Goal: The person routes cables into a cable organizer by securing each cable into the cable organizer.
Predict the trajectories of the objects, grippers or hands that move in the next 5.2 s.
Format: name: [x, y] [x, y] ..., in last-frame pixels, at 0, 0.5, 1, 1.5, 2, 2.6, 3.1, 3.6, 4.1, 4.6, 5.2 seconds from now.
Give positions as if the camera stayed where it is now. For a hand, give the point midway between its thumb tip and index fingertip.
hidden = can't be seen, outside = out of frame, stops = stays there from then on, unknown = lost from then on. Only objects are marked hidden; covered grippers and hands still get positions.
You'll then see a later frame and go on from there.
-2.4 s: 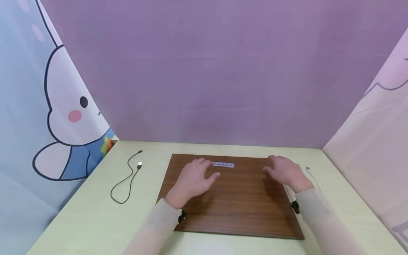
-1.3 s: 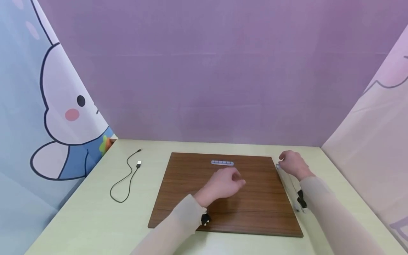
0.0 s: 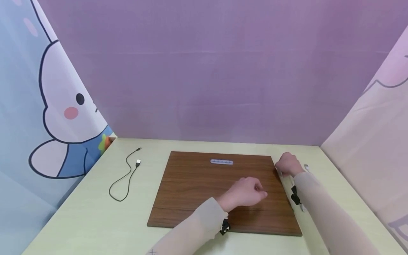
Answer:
short white USB cable: [285, 187] [285, 186] [283, 185] [282, 183] [280, 178] [269, 178] [258, 179] [248, 178] [238, 176] [229, 174] [222, 171]
left hand: [264, 192] [272, 193] [280, 191] [287, 192] [284, 188] [271, 193] [255, 193] [244, 195] [237, 190] [228, 188] [222, 185]
right hand: [279, 168] [274, 165] [273, 163] [271, 161] [269, 157] [264, 157] [257, 156] [248, 156] [236, 153] [226, 150] [219, 149]

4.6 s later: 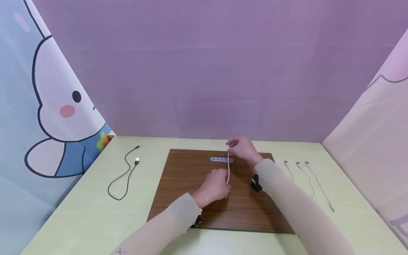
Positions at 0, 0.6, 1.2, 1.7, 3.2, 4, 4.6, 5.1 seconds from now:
short white USB cable: [229, 172] [222, 170] [218, 166] [218, 166] [218, 165] [218, 168] stops
left hand: [228, 186] [221, 184] [218, 184] [217, 184] [216, 184] [217, 188] stops
right hand: [226, 148] [219, 147] [215, 149] [215, 151] [215, 151] [215, 154] [216, 152] [220, 149]

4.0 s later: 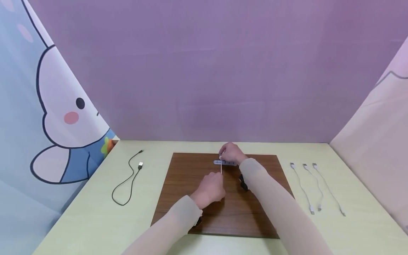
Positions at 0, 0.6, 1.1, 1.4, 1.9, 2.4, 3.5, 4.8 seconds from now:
short white USB cable: [302, 188] [302, 188] [302, 188] [302, 188] [302, 188] [302, 188] [295, 189] [286, 186]
right hand: [219, 156] [220, 155] [223, 152] [229, 150] [249, 150] [268, 152] [289, 163] [271, 162]

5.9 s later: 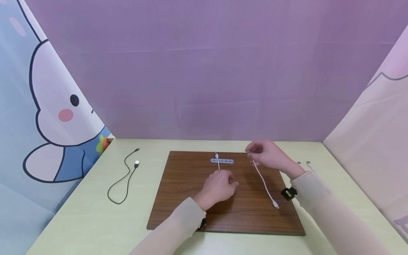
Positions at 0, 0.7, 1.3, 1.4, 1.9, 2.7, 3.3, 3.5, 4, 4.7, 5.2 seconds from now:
short white USB cable: [263, 181] [243, 176] [237, 175] [236, 174] [232, 170] [228, 167] [224, 167] stops
left hand: [235, 182] [245, 181] [238, 180] [237, 180] [232, 182] [227, 182] [225, 184] [225, 185] [225, 186] stops
right hand: [247, 155] [238, 149] [234, 145] [234, 145] [231, 140] [226, 139] [221, 143] [220, 145] [220, 149] [219, 152] [219, 153]

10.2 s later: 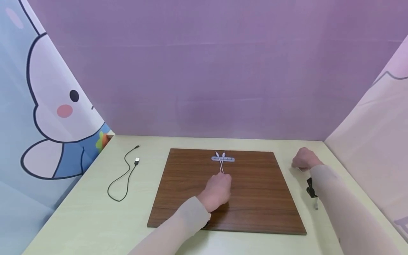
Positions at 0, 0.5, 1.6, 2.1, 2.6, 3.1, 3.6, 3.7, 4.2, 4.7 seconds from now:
short white USB cable: [309, 188] [306, 178] [292, 175] [283, 169] [274, 168] [262, 169] [252, 168] [250, 167] [247, 167] [239, 168]
left hand: [227, 190] [225, 191] [230, 186] [233, 186] [238, 183] [247, 182] [255, 185] [254, 186] [246, 186] [240, 183]

